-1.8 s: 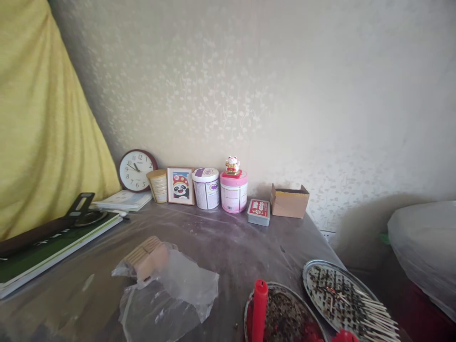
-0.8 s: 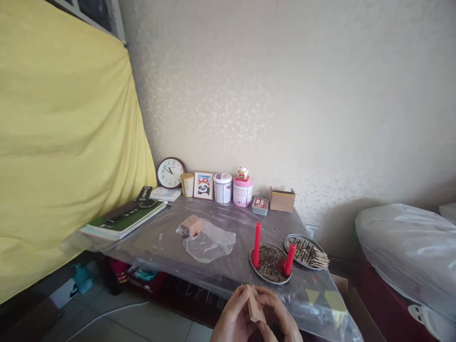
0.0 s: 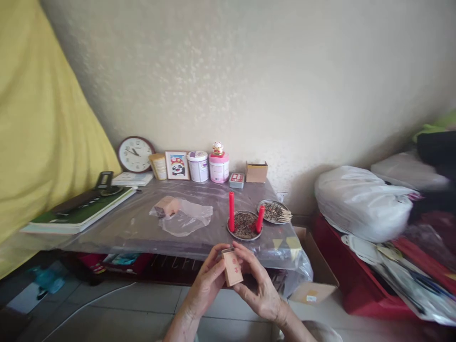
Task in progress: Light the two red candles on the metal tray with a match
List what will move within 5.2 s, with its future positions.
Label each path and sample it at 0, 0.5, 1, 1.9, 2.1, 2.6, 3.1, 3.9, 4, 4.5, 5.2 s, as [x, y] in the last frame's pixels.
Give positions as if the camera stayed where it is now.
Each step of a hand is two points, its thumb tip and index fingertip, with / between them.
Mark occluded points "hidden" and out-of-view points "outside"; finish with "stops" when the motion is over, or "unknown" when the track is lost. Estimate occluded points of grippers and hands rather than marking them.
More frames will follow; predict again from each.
small brown matchbox with red print: [232, 268] [256, 267] hidden hidden hidden hidden hidden hidden hidden hidden hidden
small brown matchbox with red print: hidden hidden hidden hidden hidden hidden hidden hidden hidden [186, 210] [184, 223]
left hand: [224, 259]/[228, 248] [229, 259]/[237, 254] [230, 258]/[238, 257] [243, 247]/[248, 247] [213, 238]/[221, 239] [162, 224]/[173, 227] [160, 222]/[175, 226] [167, 224]/[180, 227] stops
right hand: [235, 286]/[235, 250] [258, 290]/[256, 254] [331, 238]/[338, 230] unknown

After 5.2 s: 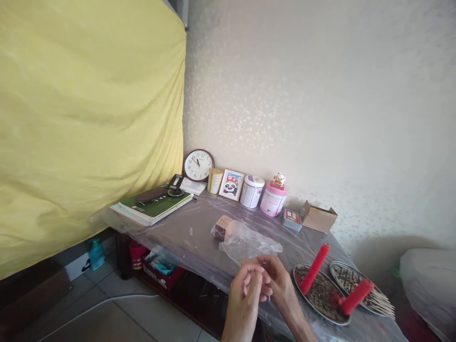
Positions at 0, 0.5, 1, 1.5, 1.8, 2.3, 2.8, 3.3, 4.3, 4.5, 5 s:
small brown matchbox with red print: [255, 264] [310, 313] [350, 338] [343, 340] outside outside [347, 341] outside outside outside outside
left hand: [261, 268]/[264, 274] [300, 303]/[301, 297] outside/[331, 312] [322, 325]/[332, 330] [324, 327]/[336, 328] [319, 325]/[327, 315] [328, 329]/[330, 315] [325, 334]/outside [333, 336]/[336, 319] [330, 333]/[335, 317] [335, 337]/[336, 313]
right hand: [260, 266]/[258, 264] [331, 333]/[327, 319] outside outside outside outside outside outside outside/[349, 340] outside/[351, 331] outside/[348, 328]

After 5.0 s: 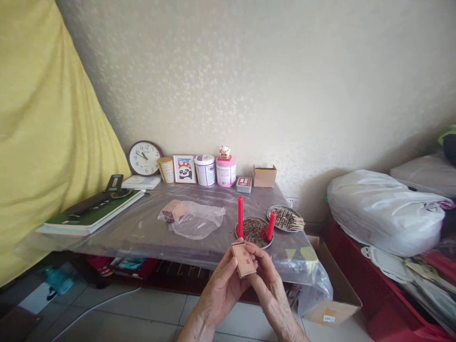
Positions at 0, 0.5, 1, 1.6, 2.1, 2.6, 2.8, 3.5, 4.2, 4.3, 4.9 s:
small brown matchbox with red print: [244, 259] [243, 266] [249, 276] [247, 280] [246, 283] [247, 287] [248, 287] [248, 285] [249, 281] [251, 279] [246, 274]
wooden matchstick: hidden hidden hidden hidden hidden hidden hidden hidden hidden [264, 258] [270, 248]
left hand: [235, 257]/[243, 241] [236, 259]/[244, 244] [241, 265]/[253, 255] [242, 266]/[257, 262] [244, 268]/[258, 264] [245, 270]/[260, 268] [245, 271]/[260, 269] [248, 274]/[258, 265] [248, 273]/[252, 257] [248, 273]/[252, 257] [245, 268]/[246, 250]
right hand: [248, 267]/[247, 247] [255, 266]/[250, 252] [259, 257]/[259, 260] [260, 264]/[255, 269] [259, 268]/[254, 273] [261, 274]/[257, 275] [261, 273]/[257, 277] [263, 267]/[262, 273] [261, 259]/[261, 264] [262, 257]/[262, 263] [271, 248]/[272, 254]

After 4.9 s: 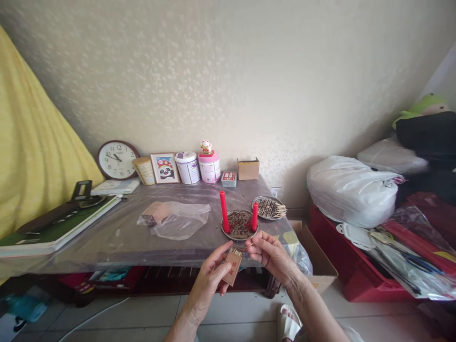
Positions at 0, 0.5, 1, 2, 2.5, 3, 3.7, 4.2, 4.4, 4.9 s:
small brown matchbox with red print: [232, 266] [224, 256] [224, 257] [232, 254] [233, 253] [233, 252] [232, 250] [225, 245] [226, 244] [229, 243]
wooden matchstick: [253, 237] hidden hidden hidden hidden hidden hidden [237, 235] [239, 234] [241, 237]
left hand: [231, 260]/[232, 243] [222, 252]/[223, 237] [222, 254]/[223, 239] [231, 267]/[228, 242] [232, 268]/[227, 240] [232, 265]/[227, 240] [231, 260]/[228, 240] [224, 251]/[225, 239] [224, 250]/[228, 238] [225, 251]/[231, 237]
right hand: [254, 238]/[255, 243] [236, 266]/[235, 241] [229, 275]/[231, 240] [238, 264]/[237, 239] [239, 263]/[237, 243] [238, 262]/[238, 243] [237, 258]/[236, 242] [249, 238]/[247, 232] [253, 235]/[249, 231] [248, 239]/[245, 235]

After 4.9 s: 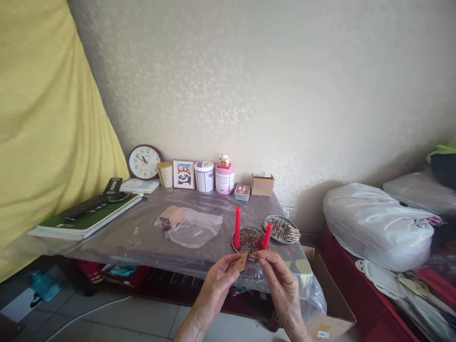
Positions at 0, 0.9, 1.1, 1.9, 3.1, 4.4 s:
small brown matchbox with red print: [241, 262] [240, 261] [239, 261] [246, 260] [249, 262] [222, 270]
wooden matchstick: [253, 257] [250, 257] [248, 258] [256, 256] [264, 248] [267, 247]
left hand: [237, 271]/[243, 256] [237, 268]/[241, 256] [237, 267]/[241, 257] [240, 265]/[247, 260] [240, 268]/[247, 262] [217, 274]/[220, 268]
right hand: [260, 262]/[257, 256] [257, 267]/[251, 263] [256, 266]/[250, 261] [264, 266]/[259, 262] [272, 256]/[267, 252] [277, 251]/[271, 251]

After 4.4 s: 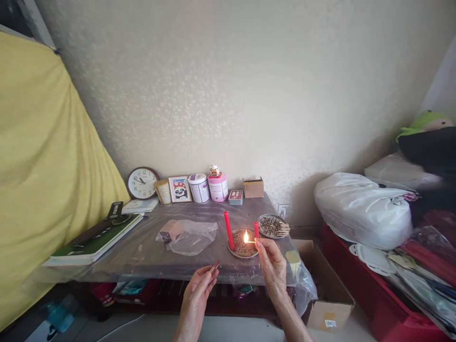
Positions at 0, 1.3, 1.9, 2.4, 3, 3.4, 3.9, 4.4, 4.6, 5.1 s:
small brown matchbox with red print: [214, 268] [210, 244] stops
wooden matchstick: [251, 242] [243, 238] [236, 219] [232, 212] [230, 210] [230, 210] [231, 209] [234, 208] [248, 207] [264, 215]
left hand: [209, 271]/[213, 267] [206, 248]/[210, 244] stops
right hand: [258, 244]/[255, 245] [250, 241]/[251, 243] [241, 222]/[244, 223] [237, 214]/[238, 217] [235, 213]/[236, 215] [235, 212]/[236, 214] [236, 211]/[238, 213] [240, 210]/[242, 212] [255, 211]/[255, 213] [271, 218]/[271, 221]

